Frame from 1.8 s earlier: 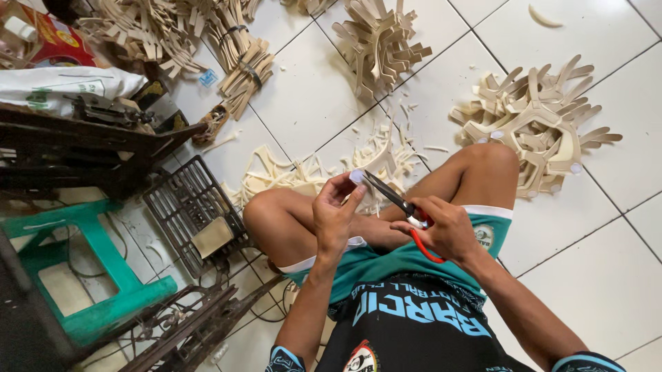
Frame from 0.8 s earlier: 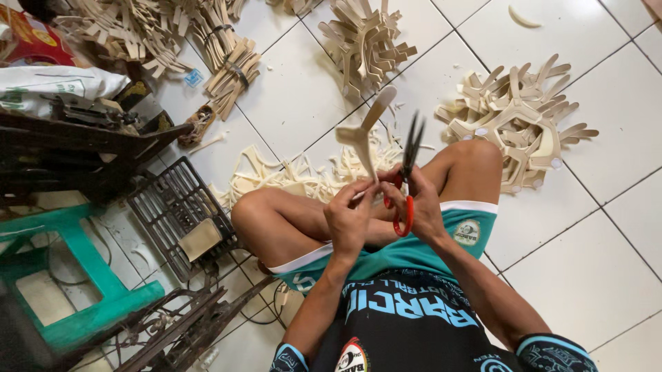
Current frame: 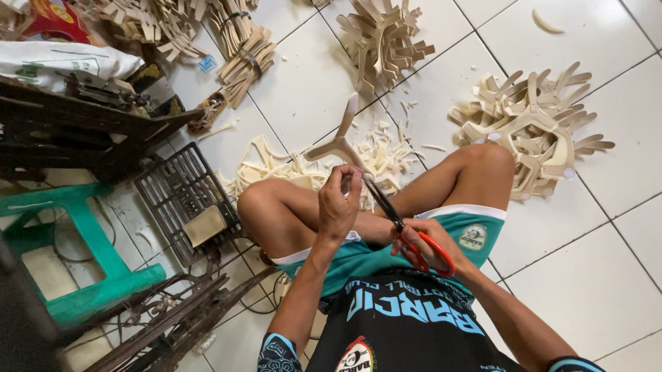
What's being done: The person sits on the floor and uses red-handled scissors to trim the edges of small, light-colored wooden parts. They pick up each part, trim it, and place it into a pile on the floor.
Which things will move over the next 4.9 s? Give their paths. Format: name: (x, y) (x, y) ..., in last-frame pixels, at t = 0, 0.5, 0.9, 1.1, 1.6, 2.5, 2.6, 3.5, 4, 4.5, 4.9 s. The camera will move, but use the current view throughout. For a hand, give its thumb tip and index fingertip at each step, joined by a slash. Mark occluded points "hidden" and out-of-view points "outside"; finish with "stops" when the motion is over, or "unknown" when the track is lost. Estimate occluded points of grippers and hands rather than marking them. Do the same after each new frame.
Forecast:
red-handled scissors: (400, 227) (428, 192) (415, 184) (407, 189) (414, 186) (419, 205) (420, 203) (394, 213) (392, 209) (399, 207) (403, 206)
beige branched cutout piece: (344, 150) (369, 167) (391, 172) (396, 165) (387, 189) (371, 187) (373, 184) (319, 174) (330, 184) (321, 162) (335, 149)
left hand: (359, 173)/(358, 172) (376, 199)/(377, 200) (370, 185)/(365, 182) (393, 174)/(387, 160) (377, 177)/(379, 175) (356, 171)/(356, 166) (348, 168)/(346, 164) (345, 171)/(337, 156) (358, 181)/(353, 161) (345, 173)/(347, 162) (344, 171)/(338, 159)
right hand: (404, 225)/(395, 237) (405, 198)/(403, 195) (395, 179)/(408, 168) (392, 185)/(409, 168) (389, 188)/(397, 179) (399, 219)/(401, 206) (398, 208)/(403, 197) (394, 217)/(389, 231) (394, 213)/(382, 221) (400, 209)/(392, 222) (404, 209)/(402, 227)

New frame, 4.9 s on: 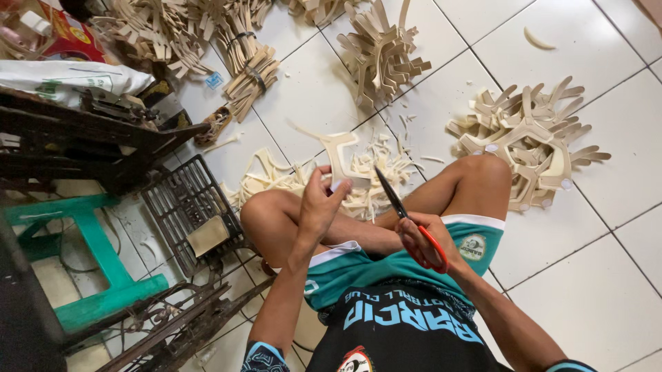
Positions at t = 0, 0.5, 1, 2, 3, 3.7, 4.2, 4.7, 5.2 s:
red-handled scissors: (403, 216) (392, 223) (395, 229) (393, 227) (397, 226) (400, 218) (406, 221) (405, 235) (409, 236)
beige branched cutout piece: (336, 160) (360, 151) (355, 152) (357, 177) (373, 193) (346, 207) (340, 200) (347, 191) (351, 191)
left hand: (345, 182)/(339, 170) (352, 185)/(347, 159) (346, 184)/(347, 166) (350, 175)/(353, 169) (354, 187)/(347, 177) (346, 181)/(342, 176) (350, 183)/(343, 176) (358, 201)/(347, 179) (357, 194)/(353, 181)
right hand: (404, 219)/(402, 238) (388, 231)/(384, 234) (390, 236)/(394, 246) (394, 230)/(388, 242) (392, 225)/(384, 233) (400, 223)/(388, 229) (403, 222)/(405, 241) (402, 245)/(397, 242) (404, 245)/(415, 255)

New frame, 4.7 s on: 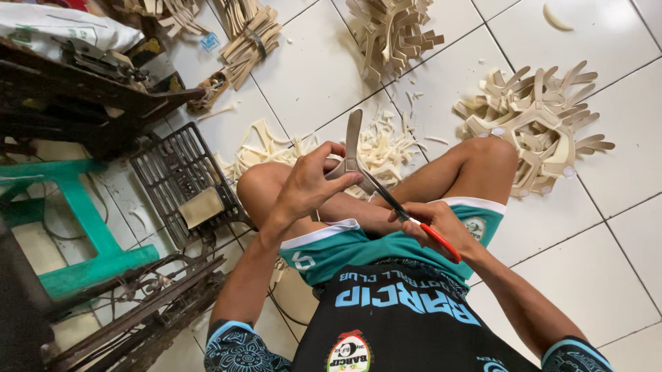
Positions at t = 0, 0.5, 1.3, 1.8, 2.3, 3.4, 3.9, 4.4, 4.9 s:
red-handled scissors: (403, 216) (407, 217) (419, 196) (431, 158) (428, 154) (447, 195) (440, 208) (469, 199) (450, 209)
beige branched cutout piece: (349, 168) (353, 169) (353, 179) (387, 196) (373, 177) (383, 153) (387, 166) (380, 33) (394, 19)
left hand: (359, 180)/(349, 156) (359, 172)/(355, 159) (359, 169)/(350, 157) (382, 195)/(377, 190) (366, 175)/(362, 172) (380, 154)/(376, 148) (384, 161)/(383, 150) (385, 39)/(371, 34) (409, 74)/(399, 63)
right hand: (400, 226)/(395, 224) (402, 226)/(411, 237) (409, 202)/(409, 209) (401, 170)/(407, 162) (401, 160)/(410, 154) (429, 212)/(448, 187) (430, 223)/(441, 196) (472, 198)/(453, 204) (459, 209)/(434, 208)

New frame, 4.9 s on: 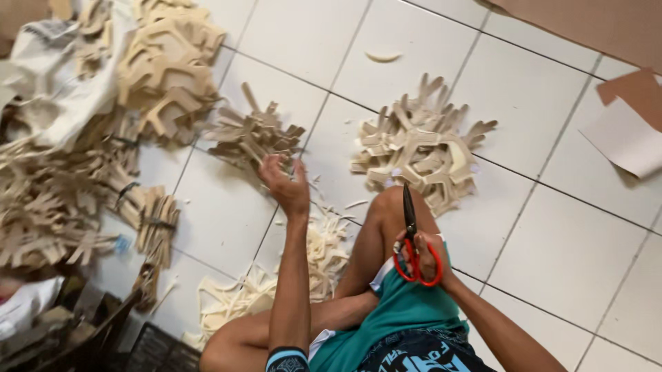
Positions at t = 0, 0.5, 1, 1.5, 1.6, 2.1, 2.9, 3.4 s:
red-handled scissors: (412, 234) (408, 235) (400, 238) (383, 260) (387, 255) (389, 203) (372, 252) (361, 253)
beige branched cutout piece: (408, 151) (408, 137) (375, 217) (360, 242) (353, 247) (335, 255) (305, 269) (316, 272)
left hand: (301, 156)/(287, 152) (401, 148)/(393, 138) (359, 216)/(355, 212) (340, 232)/(337, 229) (337, 236)/(333, 232) (319, 255)/(302, 235) (316, 257)/(305, 252) (331, 251)/(326, 241)
right hand: (418, 232)/(400, 239) (415, 235)/(395, 242) (401, 240)/(388, 248) (397, 247)/(375, 274) (394, 246)/(379, 266) (366, 218)/(372, 203) (362, 271)/(366, 247) (345, 257)/(349, 241)

